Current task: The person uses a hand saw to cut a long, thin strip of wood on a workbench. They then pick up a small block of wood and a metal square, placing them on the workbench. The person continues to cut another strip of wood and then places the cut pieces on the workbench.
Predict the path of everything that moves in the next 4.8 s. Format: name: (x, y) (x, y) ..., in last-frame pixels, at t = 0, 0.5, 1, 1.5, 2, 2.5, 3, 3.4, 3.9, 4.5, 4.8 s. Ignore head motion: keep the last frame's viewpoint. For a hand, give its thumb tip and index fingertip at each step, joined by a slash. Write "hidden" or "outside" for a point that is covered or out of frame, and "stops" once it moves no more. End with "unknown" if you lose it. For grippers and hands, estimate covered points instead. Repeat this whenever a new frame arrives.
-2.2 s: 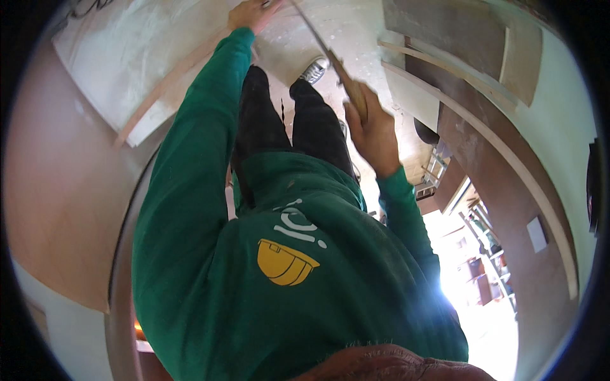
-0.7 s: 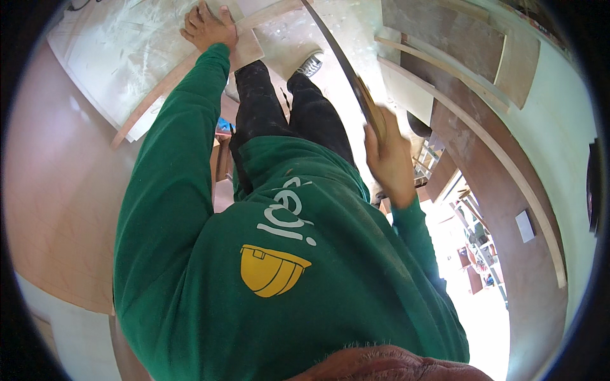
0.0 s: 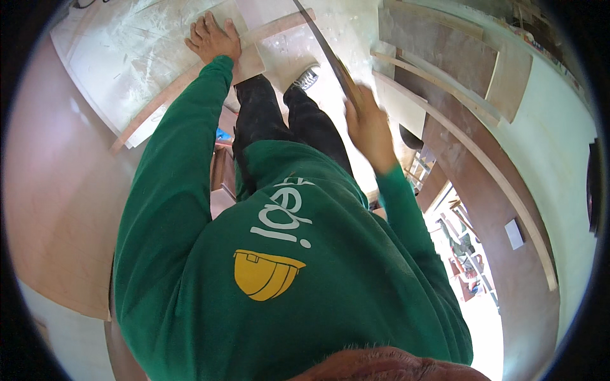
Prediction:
hand saw with wooden handle: (328, 52) (348, 93) (335, 68) (303, 9) (307, 18) (351, 87) (339, 66) (300, 5) (330, 50) (350, 93) (307, 13)
right hand: (348, 103)/(354, 86) (367, 151)/(374, 128) (352, 116)/(359, 98) (324, 52)/(332, 42) (329, 67)/(336, 54) (378, 145)/(385, 124) (363, 117)/(369, 100) (326, 43)/(333, 35) (364, 106)/(368, 90) (374, 154)/(381, 136) (329, 56)/(336, 47)

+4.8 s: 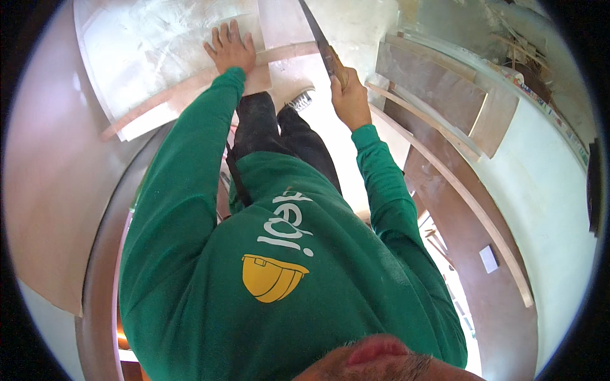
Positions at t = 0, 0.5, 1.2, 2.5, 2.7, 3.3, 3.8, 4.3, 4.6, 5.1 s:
hand saw with wooden handle: (320, 40) (350, 122) (337, 97) (349, 122) (320, 46) (331, 80) (321, 66) (317, 28) (329, 84) (320, 28)
long thin wood strip: (204, 79) (206, 79) (203, 81) (204, 80) (204, 80) (202, 80) (202, 75) (200, 56) stops
right hand: (334, 83)/(342, 76) (363, 174)/(370, 160) (352, 148)/(357, 136) (364, 178)/(370, 162) (334, 93)/(340, 87) (348, 128)/(354, 116) (327, 107)/(334, 100) (324, 58)/(331, 59) (337, 138)/(345, 125) (328, 78)/(335, 70)

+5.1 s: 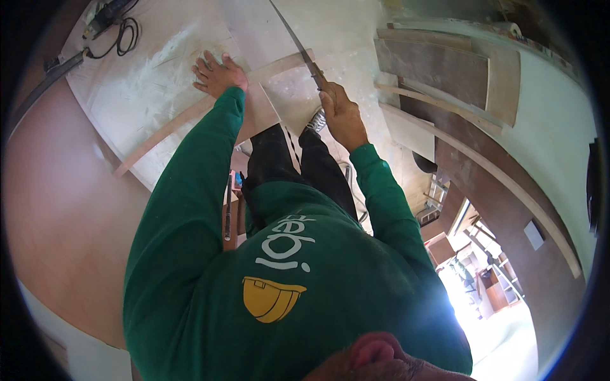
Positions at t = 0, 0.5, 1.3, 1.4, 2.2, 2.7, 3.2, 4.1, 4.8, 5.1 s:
hand saw with wooden handle: (302, 51) (321, 90) (304, 49) (303, 50) (324, 91) (306, 54) (311, 65) (318, 81) (327, 97) (309, 58)
right hand: (325, 98)/(331, 88) (348, 144)/(352, 127) (327, 97)/(330, 87) (325, 97)/(329, 88) (351, 146)/(355, 132) (325, 94)/(330, 85) (331, 108)/(336, 96) (338, 125)/(341, 112) (347, 150)/(352, 134) (327, 108)/(332, 97)

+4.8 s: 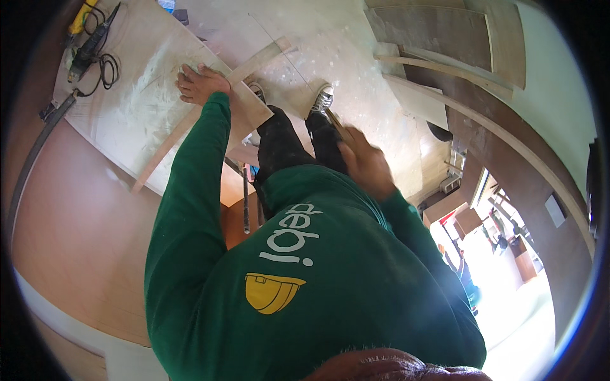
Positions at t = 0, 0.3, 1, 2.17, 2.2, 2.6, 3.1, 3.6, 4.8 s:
hand saw with wooden handle: (310, 88) (284, 51) (357, 130) (358, 135) (358, 130) (369, 115) (412, 29) (373, 47) (435, 238)
long thin wood strip: (194, 114) (193, 115) (194, 115) hidden hidden (222, 78) (239, 148) (237, 79) (499, 282)
left hand: (203, 63)/(183, 66) (203, 62)/(184, 64) (222, 48)/(200, 45) (265, 51)/(271, 36) (267, 49)/(272, 31) (265, 47)/(262, 27) (347, 85)/(347, 44) unknown
right hand: (339, 141)/(344, 122) (312, 99)/(318, 86) (370, 172)/(373, 163) (353, 189)/(356, 178) (354, 188)/(357, 177) (363, 178)/(373, 155) (353, 95)/(364, 71) (330, 109)/(327, 89) (421, 250)/(423, 241)

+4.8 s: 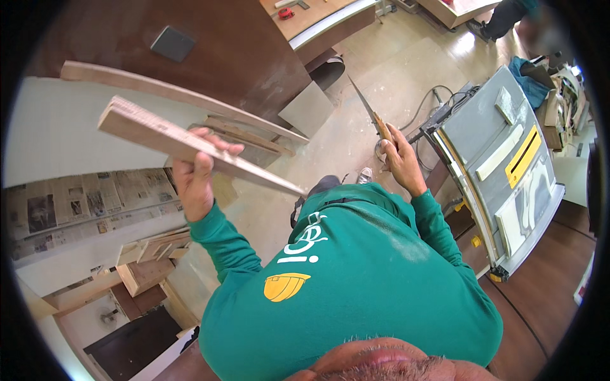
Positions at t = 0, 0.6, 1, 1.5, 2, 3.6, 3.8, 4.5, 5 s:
hand saw with wooden handle: (372, 114) (355, 20) outside outside outside stops
long thin wood strip: (210, 154) (305, 17) (294, 6) outside outside (252, 16) (247, 18) (245, 23) hidden
left hand: (203, 155)/(206, 129) (322, 57)/(323, 56) (323, 42)/(320, 45) outside/(303, 4) outside (284, 1)/(272, 0) (299, 32)/(291, 35) (380, 89)/(377, 96) (359, 107)/(360, 107)
right hand: (385, 142)/(387, 127) (378, 72)/(375, 49) (349, 24)/(338, 8) (340, 9)/(327, 1) (323, 12)/(318, 8) (235, 22)/(235, 23) (230, 24)/(232, 22) (246, 41)/(248, 46) (271, 31)/(268, 33)

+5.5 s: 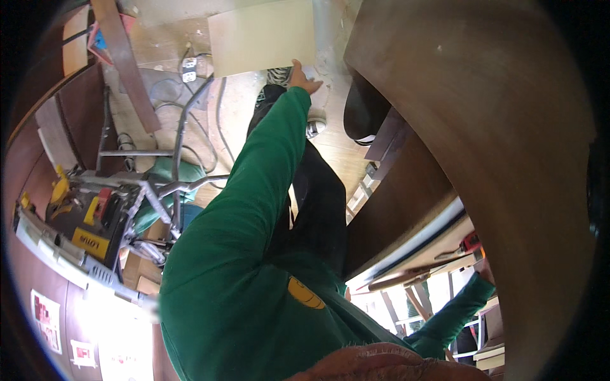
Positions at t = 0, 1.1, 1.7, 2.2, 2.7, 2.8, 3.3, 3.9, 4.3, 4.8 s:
long thin wood strip: hidden (535, 233) (535, 233) (535, 233) (536, 196) (538, 199) (542, 218) (541, 208) (533, 169) (535, 152)
pale rectangular plywood panel: (262, 38) (61, 291) (79, 286) outside hidden hidden hidden hidden hidden hidden
left hand: (294, 57)/(300, 63) (112, 283)/(103, 267) (74, 245)/(81, 221) (420, 361)/(427, 321) (434, 280)/(425, 215) (434, 265)/(424, 207) (439, 269)/(435, 236) (513, 168)/(526, 160) (513, 103)/(494, 106) (499, 95)/(491, 98)
right hand: (491, 226)/(491, 217) (490, 127)/(488, 132) (503, 223)/(508, 200) (501, 194)/(481, 176) (492, 121)/(473, 121) (497, 123)/(475, 122) (487, 165)/(485, 150) (440, 283)/(444, 264) (446, 276)/(449, 256) (441, 271)/(446, 249)

